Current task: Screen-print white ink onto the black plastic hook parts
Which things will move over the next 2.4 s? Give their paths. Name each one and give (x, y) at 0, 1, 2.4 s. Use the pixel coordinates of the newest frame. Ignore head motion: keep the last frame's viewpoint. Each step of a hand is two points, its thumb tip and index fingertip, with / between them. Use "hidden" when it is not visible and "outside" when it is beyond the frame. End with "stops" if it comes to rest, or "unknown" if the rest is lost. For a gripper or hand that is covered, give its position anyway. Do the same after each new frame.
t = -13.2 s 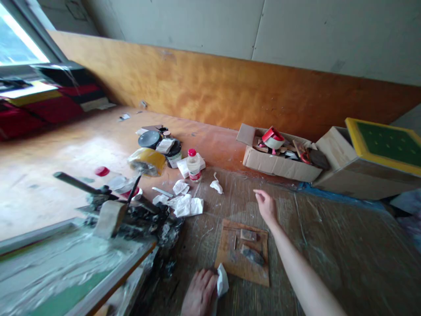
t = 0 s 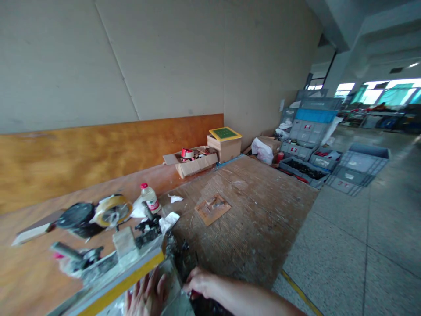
left hand: (162, 282)/(161, 268) (159, 279)/(160, 281) (162, 290)/(161, 288)
right hand: (188, 294)/(188, 289) (173, 263)/(174, 269) (166, 269)/(164, 271)

